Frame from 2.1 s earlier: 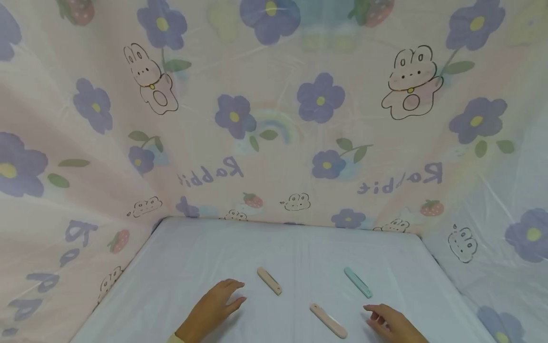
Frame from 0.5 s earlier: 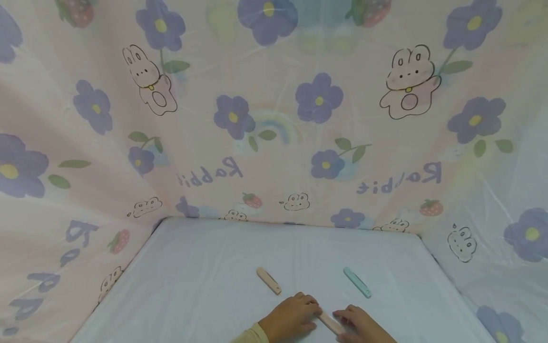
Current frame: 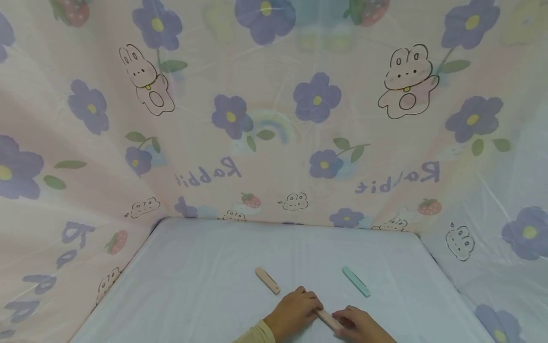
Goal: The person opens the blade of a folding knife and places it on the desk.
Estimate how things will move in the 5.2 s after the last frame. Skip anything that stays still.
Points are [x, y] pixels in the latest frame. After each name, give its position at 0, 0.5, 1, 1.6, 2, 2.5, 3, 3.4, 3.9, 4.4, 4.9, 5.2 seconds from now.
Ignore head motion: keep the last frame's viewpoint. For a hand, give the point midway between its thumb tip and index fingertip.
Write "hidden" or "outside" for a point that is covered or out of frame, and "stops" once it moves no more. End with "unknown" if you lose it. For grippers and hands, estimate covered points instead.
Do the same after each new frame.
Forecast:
pink folding knife: [327, 318] [325, 308] [327, 286] [324, 289] [319, 298] [316, 302] [316, 308] [315, 311] [309, 306] [305, 298] [304, 296] [304, 292]
left hand: [324, 316] [320, 308] [324, 292] [325, 291] [324, 294] [320, 295] [321, 300] [320, 301] [313, 293] [305, 283] [300, 279] [297, 276]
right hand: [338, 327] [336, 312] [336, 286] [333, 293] [329, 303] [329, 306] [326, 303] [325, 305] [329, 303] [332, 297] [335, 296] [336, 293]

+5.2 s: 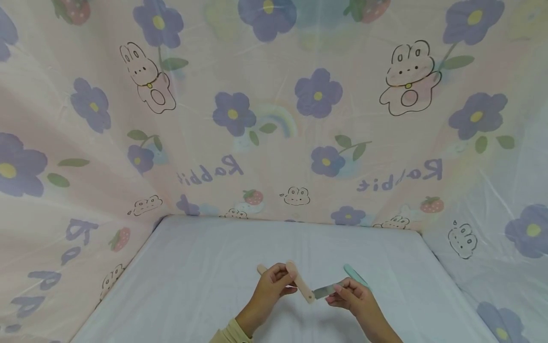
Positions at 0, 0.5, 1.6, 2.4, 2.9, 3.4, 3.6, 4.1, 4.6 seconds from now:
pink folding knife: [305, 290] [304, 283] [305, 274] [305, 272] [306, 263] [305, 251] [304, 249] stops
left hand: [298, 274] [293, 271] [289, 269] [288, 268] [288, 262] [287, 251] stops
right hand: [337, 291] [340, 287] [341, 286] [336, 280] [336, 269] [331, 256] [329, 254] [325, 252] [324, 252]

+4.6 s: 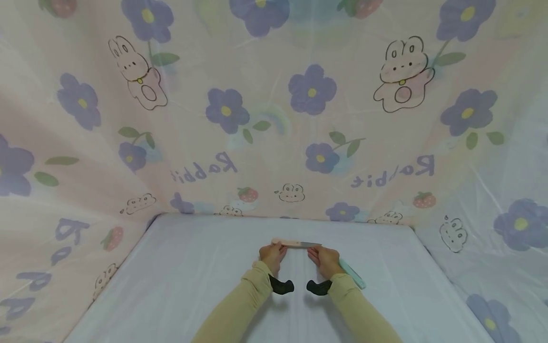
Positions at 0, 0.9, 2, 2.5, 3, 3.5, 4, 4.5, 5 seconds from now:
pink folding knife: [257, 279] [257, 279] [257, 279] [257, 279] [257, 279] [257, 279] [257, 279] [257, 279] [270, 278]
left hand: [283, 245] [282, 245] [283, 247] [282, 248] [280, 247] [272, 240] [256, 261] [250, 271] [258, 274]
right hand: [319, 249] [318, 248] [318, 248] [317, 249] [317, 249] [301, 251] [281, 264] [274, 269] [272, 271]

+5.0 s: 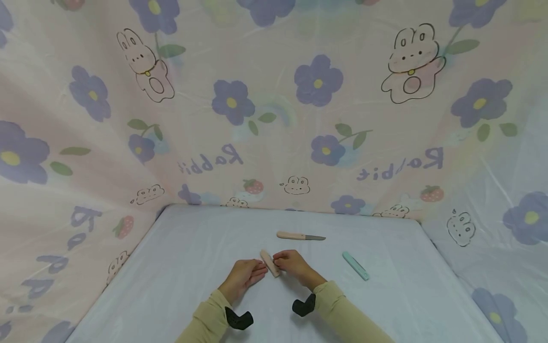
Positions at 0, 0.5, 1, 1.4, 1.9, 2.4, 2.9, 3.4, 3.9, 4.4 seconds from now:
pink folding knife: [270, 263] [271, 261] [275, 261] [282, 264] [291, 266] [291, 268] [292, 269] [292, 268] [293, 278] [292, 281]
left hand: [263, 264] [268, 264] [274, 261] [281, 263] [290, 265] [292, 268] [293, 268] [292, 268] [295, 272] [296, 274]
right hand: [277, 262] [278, 260] [280, 257] [286, 261] [295, 264] [295, 268] [297, 268] [300, 267] [298, 271] [299, 273]

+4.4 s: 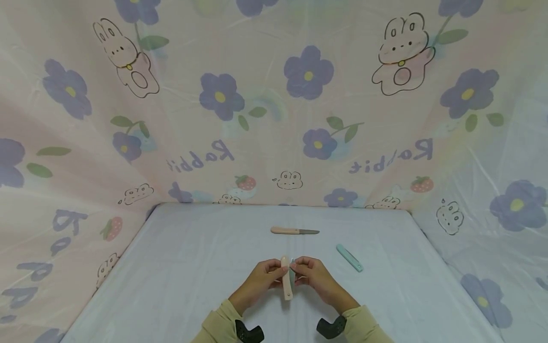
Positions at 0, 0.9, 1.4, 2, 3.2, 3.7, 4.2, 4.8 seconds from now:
pink folding knife: [287, 277] [286, 275] [286, 275] [285, 273] [285, 264] [285, 261] [286, 259] [290, 256]
left hand: [290, 270] [288, 267] [287, 265] [283, 260] [276, 255] stops
right hand: [293, 268] [298, 268] [302, 267] [307, 265] [314, 261] stops

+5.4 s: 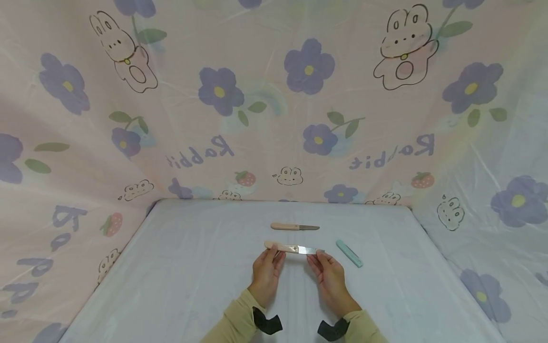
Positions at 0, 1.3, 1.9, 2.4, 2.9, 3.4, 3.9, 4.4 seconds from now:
left hand: [278, 248] [283, 241] [283, 242] [283, 242] [283, 242] [283, 242] [284, 242] [296, 244]
right hand: [321, 254] [321, 241] [320, 242] [320, 242] [319, 242] [319, 242] [319, 242] [322, 237]

